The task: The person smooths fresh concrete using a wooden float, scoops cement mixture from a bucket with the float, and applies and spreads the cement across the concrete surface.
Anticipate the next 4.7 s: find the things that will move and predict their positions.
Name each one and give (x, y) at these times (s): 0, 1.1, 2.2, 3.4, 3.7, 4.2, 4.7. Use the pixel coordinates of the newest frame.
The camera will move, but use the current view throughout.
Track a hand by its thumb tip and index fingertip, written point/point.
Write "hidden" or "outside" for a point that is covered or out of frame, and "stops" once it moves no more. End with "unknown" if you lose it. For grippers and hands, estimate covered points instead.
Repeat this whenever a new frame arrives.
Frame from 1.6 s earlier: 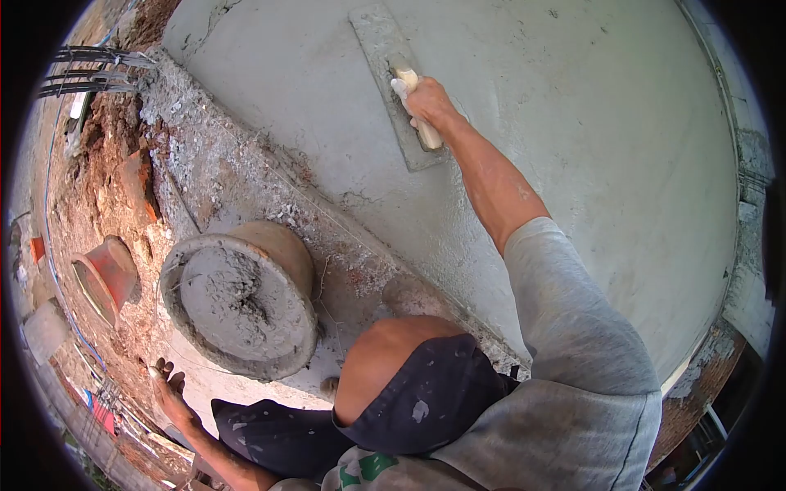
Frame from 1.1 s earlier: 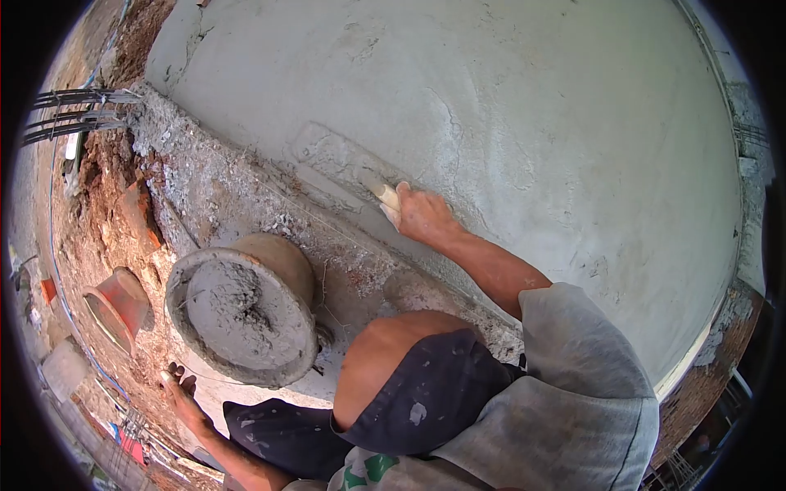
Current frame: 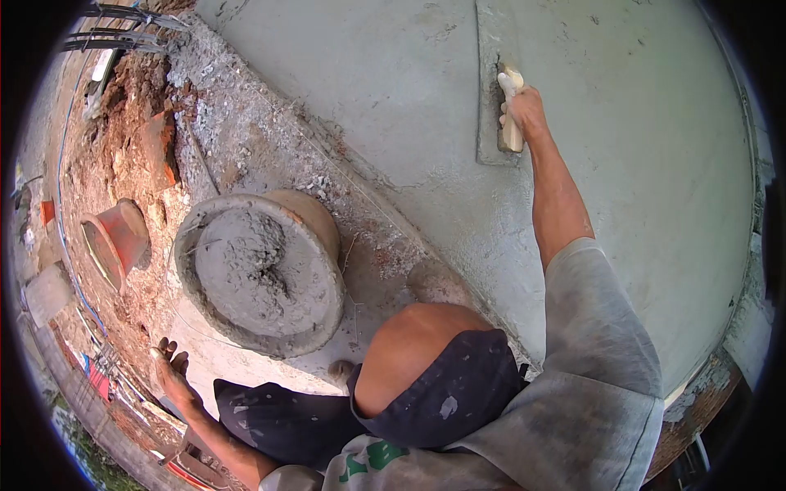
long concrete float with wooden handle: (500, 76) (456, 128) (390, 95) (586, 329) (606, 303) (498, 310) (353, 465)
left hand: (155, 352)/(164, 339) (157, 324)/(165, 314) (155, 332)/(162, 319) (141, 299)/(148, 288) (139, 301)/(145, 286) (190, 402)/(200, 391) (192, 473)/(199, 460)
right hand: (499, 75)/(506, 97) (463, 157)/(480, 158) (382, 122)/(406, 123) (588, 333)/(579, 337) (607, 309)/(602, 310) (520, 394)/(537, 350) outside/(397, 474)

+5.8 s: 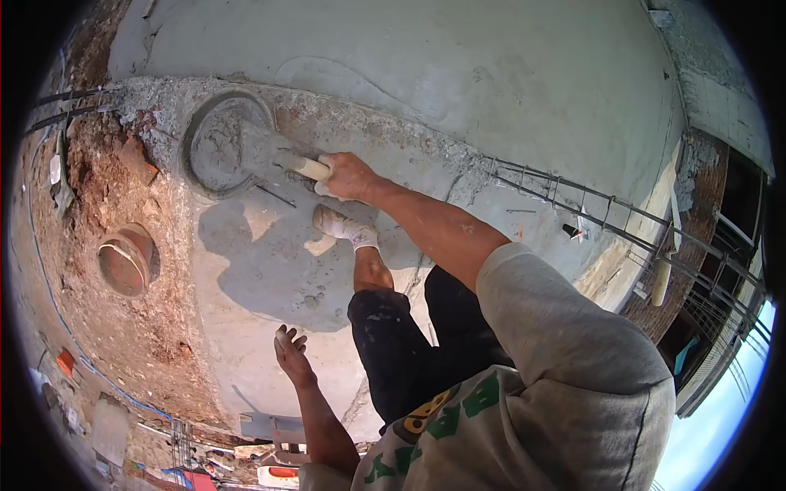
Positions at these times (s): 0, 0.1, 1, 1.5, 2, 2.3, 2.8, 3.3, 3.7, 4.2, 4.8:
long concrete float with wooden handle: (301, 164) (321, 174) (555, 310) (607, 329) (638, 295) (641, 234) (569, 145) (547, 136) (541, 127) (529, 109) (506, 97)
left hand: (281, 331)/(286, 324) (289, 337)/(293, 328) (427, 418)/(414, 404) (438, 435)/(431, 425) (452, 419)/(443, 411) (516, 362)/(506, 360) (485, 192)/(475, 190) (479, 143)/(466, 139) (478, 144)/(475, 151) (428, 242)/(424, 243) (560, 215)/(548, 195)
right hand: (322, 186)/(322, 174) (342, 200)/(344, 187) (567, 331)/(565, 318) (604, 345)/(603, 332) (635, 309)/(633, 300) (639, 252)/(637, 245) (574, 156)/(570, 152) (556, 148)/(551, 143) (548, 139)/(544, 135) (530, 123)/(532, 116) (514, 101)/(512, 100)

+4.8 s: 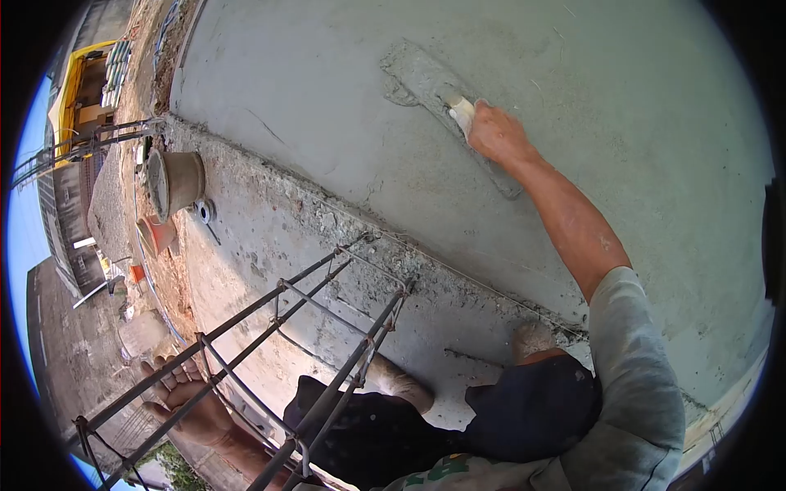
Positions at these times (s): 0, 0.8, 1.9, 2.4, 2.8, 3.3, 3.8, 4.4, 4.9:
long concrete float with wooden handle: (450, 110) (416, 121) (390, 207) (346, 173) (375, 111) (502, 65) (342, 99) (303, 153) (470, 58)
left hand: (144, 396)/(150, 358) (142, 409)/(178, 422) (141, 414)/(178, 421) (144, 410)/(176, 416) (149, 413)/(168, 406) (151, 417)/(172, 411) (147, 415)/(179, 421) (148, 427)/(178, 415) (146, 414)/(178, 414)
right hand: (470, 118)/(482, 116) (430, 124)/(440, 116) (407, 228)/(424, 215) (338, 190)/(356, 179) (383, 125)/(405, 116) (517, 80)/(525, 83) (348, 105)/(360, 107) (293, 163)/(304, 150) (475, 56)/(489, 58)

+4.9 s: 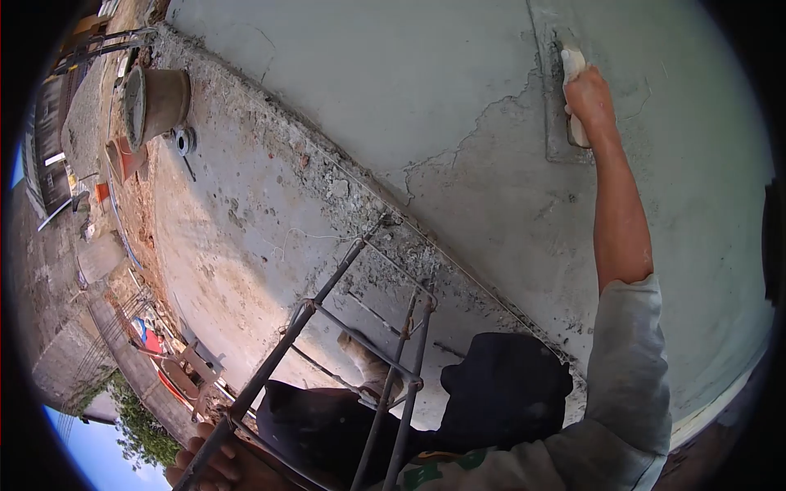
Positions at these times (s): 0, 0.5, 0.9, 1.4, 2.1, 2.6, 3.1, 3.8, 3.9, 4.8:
long concrete float with wooden handle: (562, 68) (507, 91) (428, 203) (456, 176) (608, 92) (393, 87) (468, 161) (668, 293) (670, 293) (451, 81)
left hand: (166, 484)/(209, 486) (171, 490)/outside outside/(213, 490) outside/(212, 487) outside/(214, 490) outside outside outside outside outside
right hand: (571, 71)/(580, 76) (515, 103)/(515, 109) (443, 228)/(454, 215) (458, 206)/(479, 197) (621, 92)/(611, 111) (384, 90)/(404, 105) (460, 187)/(477, 183) (671, 301)/(660, 297) (668, 307)/(656, 300) (445, 83)/(454, 110)

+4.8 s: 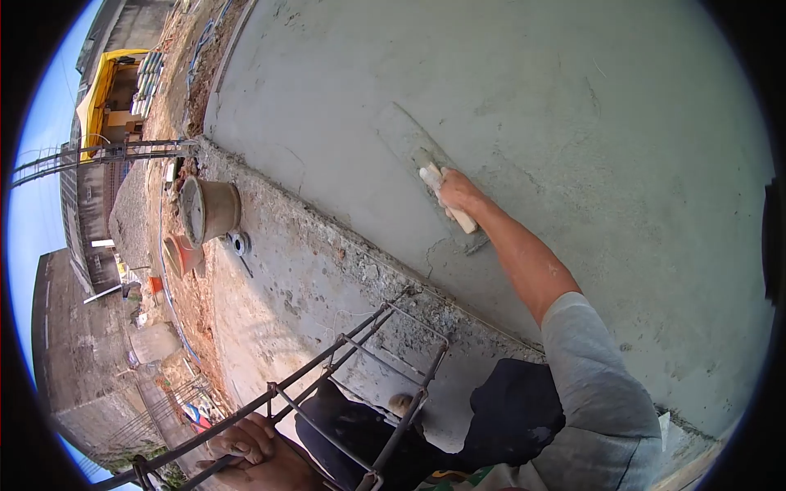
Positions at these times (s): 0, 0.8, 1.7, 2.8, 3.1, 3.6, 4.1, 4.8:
long concrete float with wooden handle: (430, 169) (669, 307) hidden hidden hidden outside outside (112, 327)
left hand: (207, 454)/(240, 453) (211, 452)/(228, 424) (140, 486)/outside outside outside (191, 462)/(204, 464) (205, 470)/(219, 471) (142, 392)/(155, 392)
right hand: (424, 173)/(440, 192) (657, 338)/(660, 337) unknown

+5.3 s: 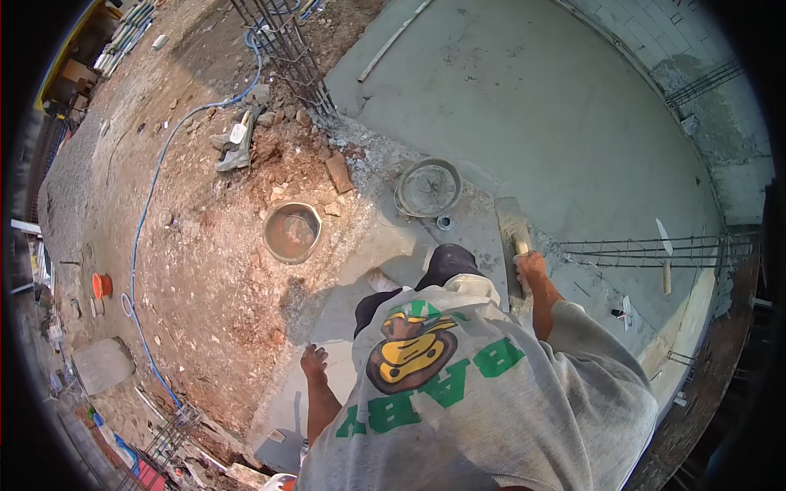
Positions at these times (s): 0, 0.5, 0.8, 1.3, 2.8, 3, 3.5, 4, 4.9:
long concrete float with wooden handle: (516, 249) (463, 229) (470, 198) (447, 198) (416, 220) (414, 213) (331, 173) (216, 150) (224, 64)
left hand: (307, 341)/(316, 344) (273, 246)/(277, 250) (279, 235)/(280, 246) (328, 178)/(327, 190) (200, 254)/(207, 259) (209, 233)/(217, 237) (193, 223)/(200, 230) (122, 233)/(128, 235) (143, 163)/(148, 169)
right hand: (512, 259)/(516, 259) (466, 237)/(472, 240) (462, 196)/(465, 200) (448, 201)/(452, 204) (408, 237)/(415, 236) (405, 230)/(414, 229) (322, 196)/(333, 193) (210, 164)/(218, 161) (217, 73)/(224, 72)

